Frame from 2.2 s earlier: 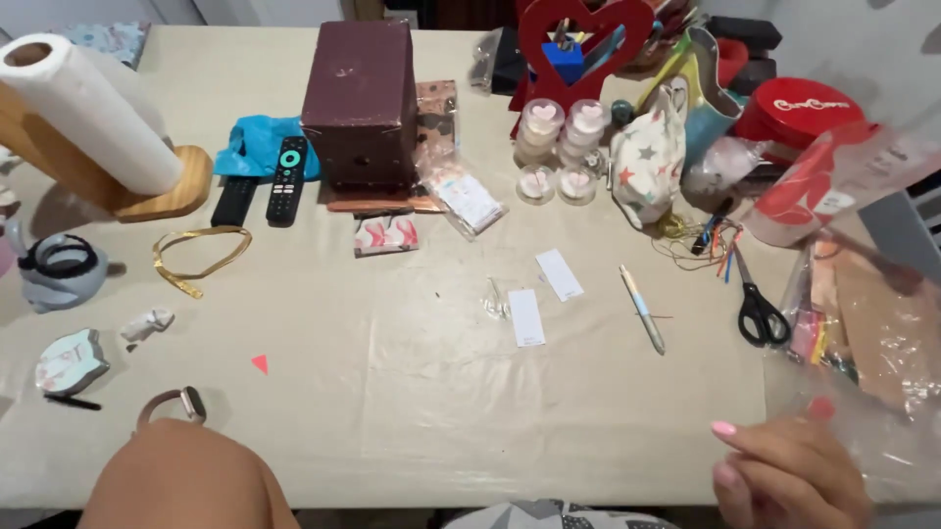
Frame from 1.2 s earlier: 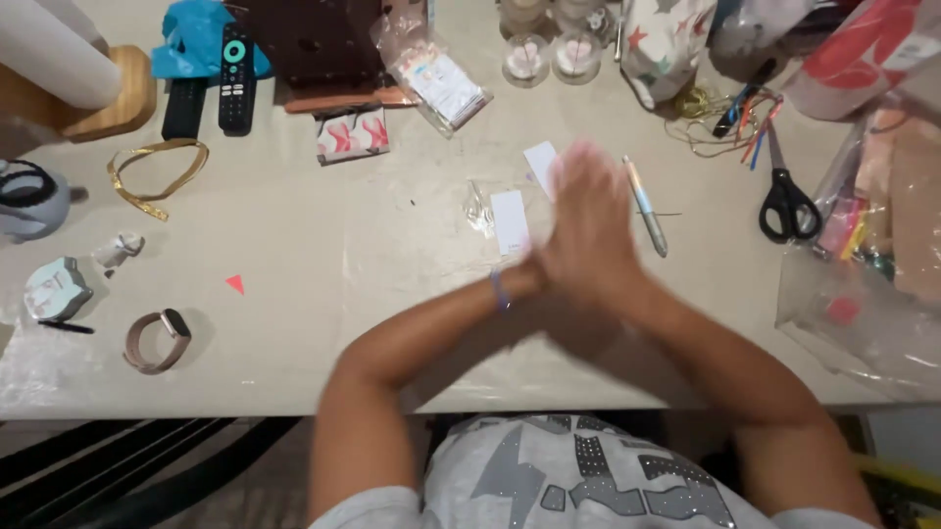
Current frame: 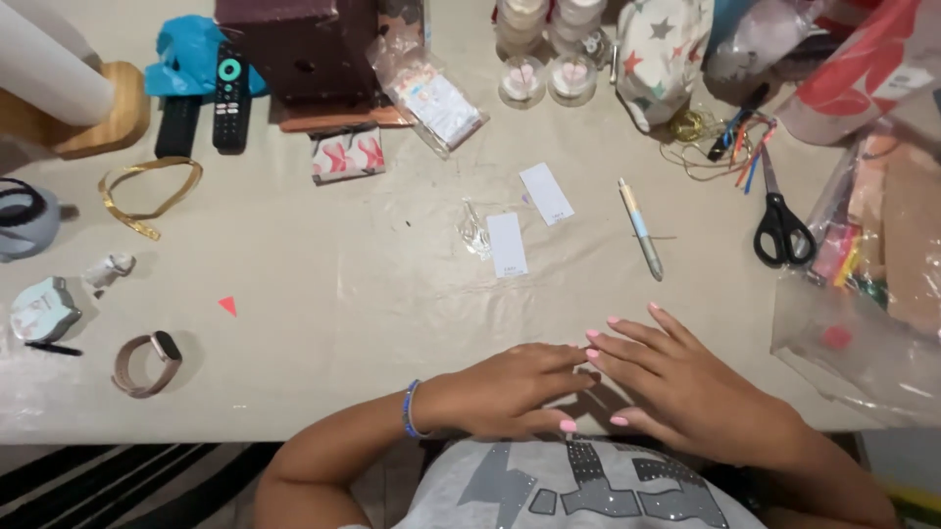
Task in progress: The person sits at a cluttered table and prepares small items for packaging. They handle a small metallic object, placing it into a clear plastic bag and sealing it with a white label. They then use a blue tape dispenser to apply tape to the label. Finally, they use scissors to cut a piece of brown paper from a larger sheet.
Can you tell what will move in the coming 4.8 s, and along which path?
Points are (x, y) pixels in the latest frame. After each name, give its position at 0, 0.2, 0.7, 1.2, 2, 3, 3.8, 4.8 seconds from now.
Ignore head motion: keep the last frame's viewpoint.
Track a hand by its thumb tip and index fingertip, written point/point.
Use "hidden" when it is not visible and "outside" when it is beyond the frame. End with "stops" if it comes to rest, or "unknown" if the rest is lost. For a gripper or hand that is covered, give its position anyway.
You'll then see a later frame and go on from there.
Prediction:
white star-print fabric pouch: (662, 62) (662, 62) (662, 62) (662, 62) (691, 22) (678, 47) (693, 38) (681, 50)
small white label card: (507, 244) (507, 244) (507, 244) (512, 199) (514, 189) hidden (517, 216) (517, 216)
left hand: (572, 429)/(596, 383) (569, 421)/(590, 373) (541, 376)/(551, 300) (540, 317)/(543, 248) (557, 283)/(561, 231) (684, 37)/(687, 48) (686, 62)/(686, 39) (568, 141)/(568, 122)
right hand: (613, 421)/(589, 360) (618, 413)/(590, 353) (616, 367)/(593, 311) (685, 43)/(706, 1) (618, 88)/(622, 48) (686, 58)/(696, 34) (730, 38)/outside (620, 55)/(616, 20)

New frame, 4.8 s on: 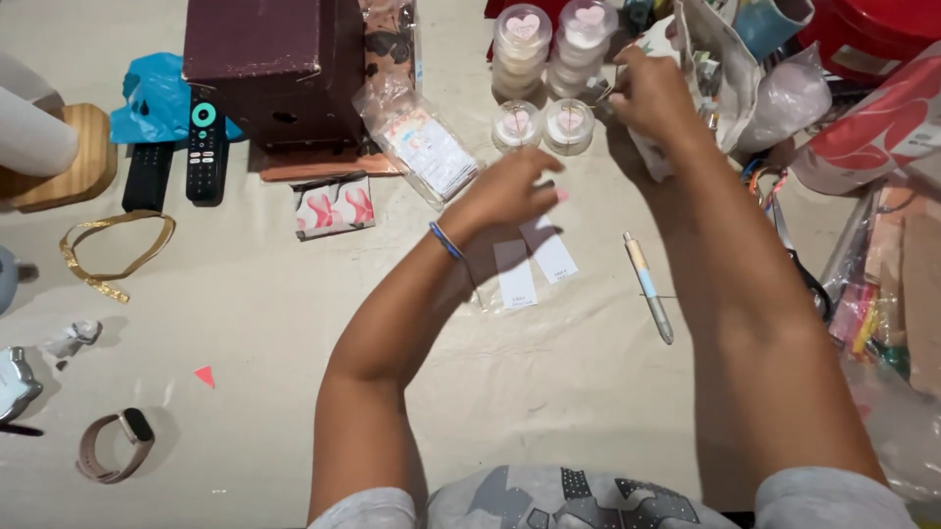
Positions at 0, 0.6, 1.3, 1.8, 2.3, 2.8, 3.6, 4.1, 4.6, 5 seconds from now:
bundle of metal hair clips: (603, 87) (596, 89) (523, 121) (500, 154) (524, 176) (505, 192) (463, 227) stops
silver metal hair clip: hidden hidden hidden (573, 187) (565, 161) (559, 180) (548, 216) (577, 198) stops
silver metal hair clip: hidden hidden hidden (586, 166) (604, 150) (612, 170) (634, 195) (652, 217) (663, 212) (657, 205)
left hand: (566, 193)/(565, 170) (593, 78)/(593, 58) (523, 115)/(516, 97) (492, 145)/(494, 138) (510, 170)/(517, 155) (531, 196)/(522, 158) (565, 225)/(556, 166) (547, 213)/(551, 214) (548, 216)/(548, 214) (549, 212)/(551, 206)
right hand: (619, 95)/(614, 59) (605, 75)/(604, 62) (614, 131)/(630, 110) (590, 191)/(602, 191) (573, 179)/(593, 178) (563, 191)/(599, 197) (564, 207)/(556, 196) (613, 197)/(616, 179) (619, 199)/(621, 186) (614, 191)/(615, 180)

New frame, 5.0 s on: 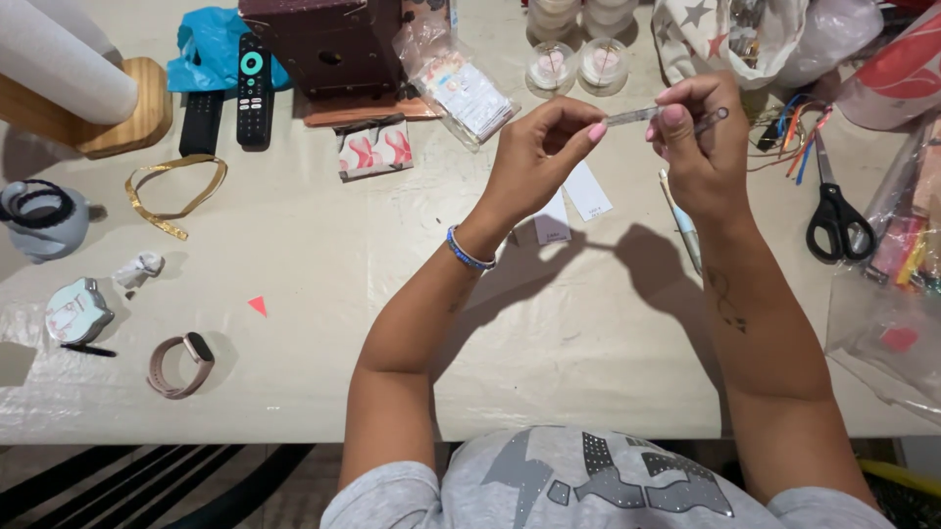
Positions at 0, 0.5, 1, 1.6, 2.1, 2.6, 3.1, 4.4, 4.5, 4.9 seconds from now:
silver metal hair clip: (629, 116) (627, 119) (550, 185) (539, 205) (541, 200) (544, 195) (547, 189) (540, 235) stops
small white label card: (551, 219) (551, 219) (551, 219) (551, 219) (551, 219) (551, 219) (551, 219) (585, 142) (585, 142) (579, 152)
left hand: (602, 129)/(603, 126) (603, 138)/(600, 127) (540, 209)/(542, 195) (541, 228)/(520, 186) (544, 225)/(529, 176) (548, 230)/(534, 174) (535, 194)/(535, 186) (530, 179)/(535, 174) (534, 172)/(537, 169) (561, 145)/(565, 140)
right hand: (669, 105)/(667, 99) (663, 109)/(659, 98) (568, 167)/(558, 165) (538, 188)/(542, 180) (552, 206)/(555, 177) (548, 187)/(548, 173) (617, 137)/(622, 122) (587, 147)/(601, 165) (586, 145)/(598, 164) (580, 154)/(593, 172)

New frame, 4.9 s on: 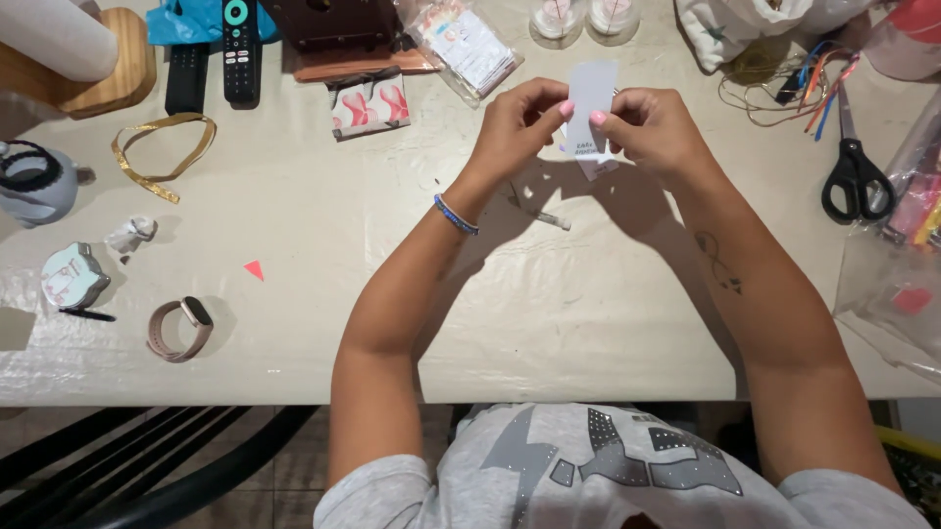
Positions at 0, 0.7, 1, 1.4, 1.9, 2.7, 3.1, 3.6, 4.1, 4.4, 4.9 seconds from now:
silver metal hair clip: (551, 219) (551, 219) (551, 219) (551, 219) (546, 230) (639, 153) (625, 163) (625, 165) (621, 138) (611, 132) (628, 135)
small white label card: (591, 109) (592, 126) (588, 133) (600, 121) (562, 102) (599, 142) (604, 149) (611, 158) (602, 142) (595, 136) (573, 174)
left hand: (571, 104)/(575, 99) (585, 120)/(584, 88) (583, 125)/(589, 84) (589, 167)/(585, 93) (551, 121)/(549, 133) (598, 158)/(577, 170) (596, 157)/(589, 174) (603, 173)/(589, 184) (596, 156)/(588, 162) (594, 150)/(589, 154) (589, 168)/(577, 143)
right hand: (590, 114)/(603, 134) (609, 103)/(604, 84) (596, 118)/(607, 86) (617, 100)/(639, 81) (560, 235)/(557, 224) (601, 122)/(608, 105) (610, 111)/(609, 116) (601, 120)/(622, 122) (597, 109)/(601, 114) (589, 103)/(589, 103) (613, 97)/(615, 110)

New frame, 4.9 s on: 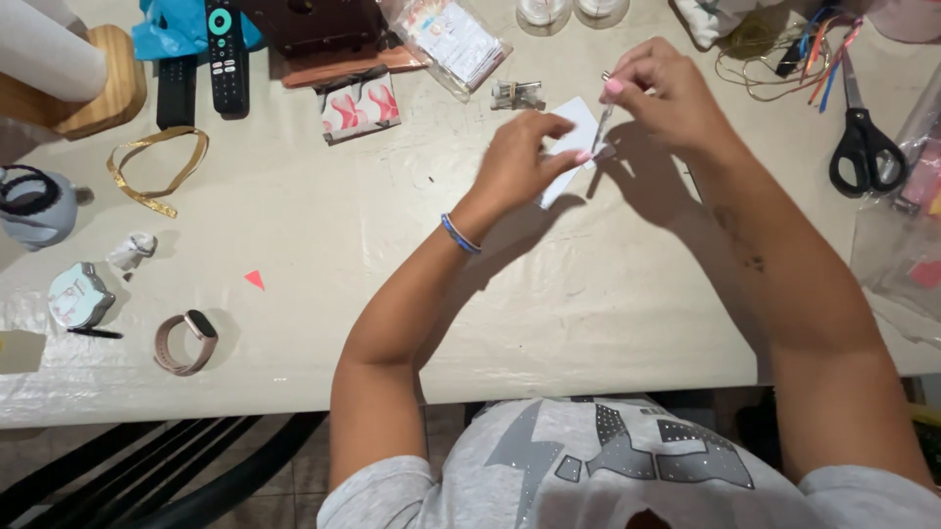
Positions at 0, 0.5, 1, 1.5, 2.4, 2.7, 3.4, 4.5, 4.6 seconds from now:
silver metal hair clip: (603, 125) (585, 146) (551, 159) (551, 165) (544, 159) (549, 162) hidden (546, 161) (544, 161)
small white label card: (566, 165) (565, 174) (547, 165) stops
left hand: (583, 157)/(569, 132) (586, 152)/(580, 153) (560, 250)/(547, 200) (568, 252)/(559, 197) (572, 263)/(562, 196) (571, 260)/(559, 197) stops
right hand: (602, 83)/(605, 96) (588, 111)/(591, 125) (550, 116)/(567, 146) (551, 125)/(555, 144) (535, 154)/(529, 149) (537, 142)/(549, 143) (535, 149)/(566, 144) (538, 132)/(553, 129) (545, 135)/(543, 134)

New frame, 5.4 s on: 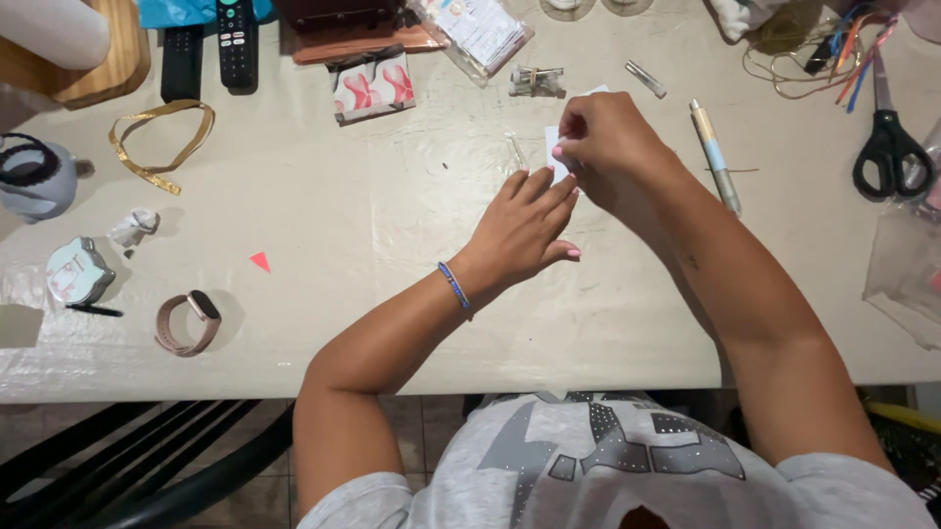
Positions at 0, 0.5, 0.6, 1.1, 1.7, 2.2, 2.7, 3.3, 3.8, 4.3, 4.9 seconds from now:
blue tape dispenser: hidden hidden hidden hidden outside outside outside outside outside (584, 32) (579, 23)
left hand: (584, 258)/(569, 192) (586, 256)/(575, 185) (588, 255)/(576, 183) (612, 106)/(609, 68) outside outside outside outside (586, 46)/outside (554, 66)/outside (551, 61)/(559, 5)
right hand: (562, 149)/(565, 144) (565, 123)/(570, 120) (580, 112)/(577, 116) outside outside outside outside outside (641, 32)/outside (600, 30)/(621, 35) outside/(637, 11)

